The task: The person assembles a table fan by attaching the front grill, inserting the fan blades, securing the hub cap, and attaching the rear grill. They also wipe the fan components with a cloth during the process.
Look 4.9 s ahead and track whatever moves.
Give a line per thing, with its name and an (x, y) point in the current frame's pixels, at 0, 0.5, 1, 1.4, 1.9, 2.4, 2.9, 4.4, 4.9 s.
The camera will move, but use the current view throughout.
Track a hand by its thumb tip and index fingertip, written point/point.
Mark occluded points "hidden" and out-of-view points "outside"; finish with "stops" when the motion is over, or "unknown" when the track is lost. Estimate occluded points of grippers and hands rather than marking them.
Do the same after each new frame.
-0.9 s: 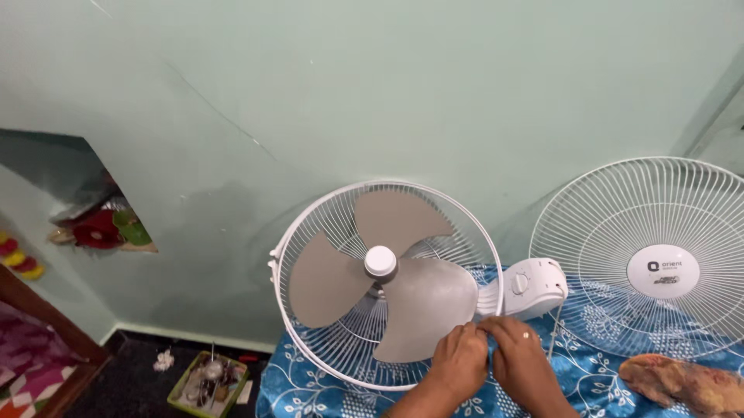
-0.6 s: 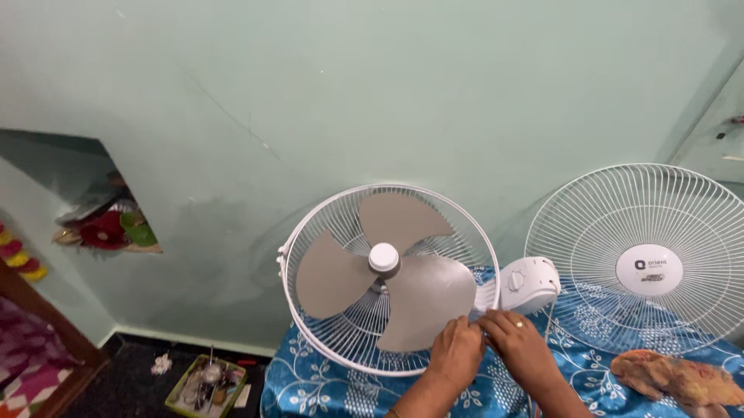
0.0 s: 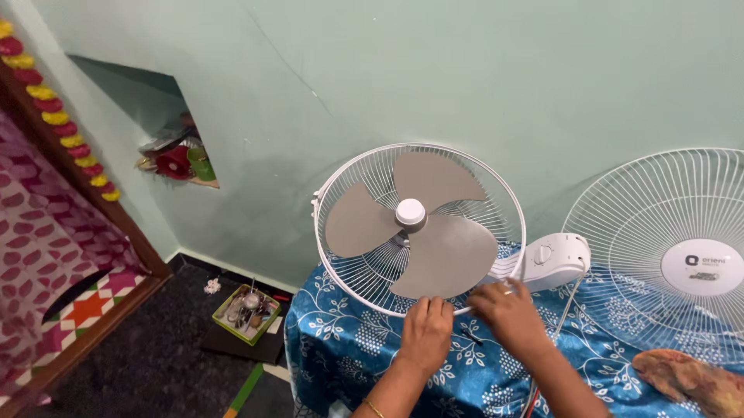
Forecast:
white plastic fan rim ring: (418, 230) (424, 232) (424, 227) (425, 228) (424, 228) (426, 227) (426, 228) (435, 229) (431, 223)
left hand: (443, 320)/(449, 315) (401, 319)/(404, 313) (402, 319)/(389, 298) (394, 309)/(366, 291) (383, 298)/(371, 294) (358, 282)/(355, 281) (344, 270)/(342, 266) (329, 217)/(328, 225) (327, 217)/(326, 222)
right hand: (476, 313)/(471, 299) (455, 323)/(452, 312) (424, 319)/(420, 306) (423, 322)/(418, 308) (421, 322)/(416, 310) (421, 321)/(415, 308) (423, 322)/(421, 312) (340, 188)/(334, 175) (337, 190)/(339, 187)

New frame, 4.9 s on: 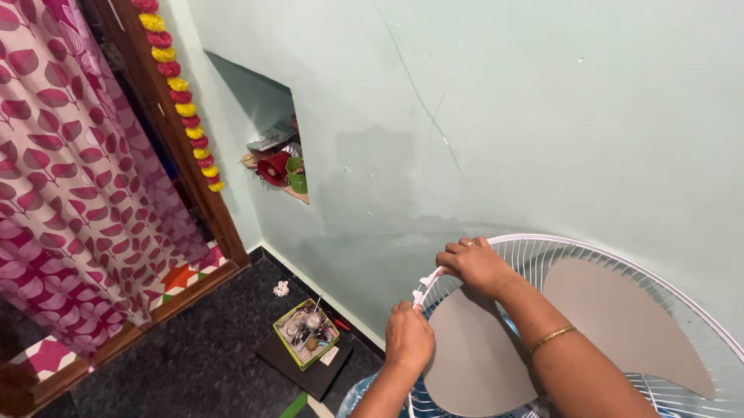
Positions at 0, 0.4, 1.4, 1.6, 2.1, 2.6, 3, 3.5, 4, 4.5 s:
white front fan grill with logo: outside outside outside outside outside outside outside outside outside (690, 295)
white plastic fan rim ring: (575, 377) (576, 376) (592, 371) (589, 386) (583, 413) stops
left hand: (418, 308)/(414, 311) (419, 310)/(417, 310) (434, 284)/(431, 285) (452, 287)/(436, 248) outside outside outside outside outside (547, 396)/(492, 354)
right hand: (440, 275)/(442, 268) (462, 257)/(458, 254) (506, 247)/(505, 231) (542, 256)/(542, 238) outside outside outside outside unknown

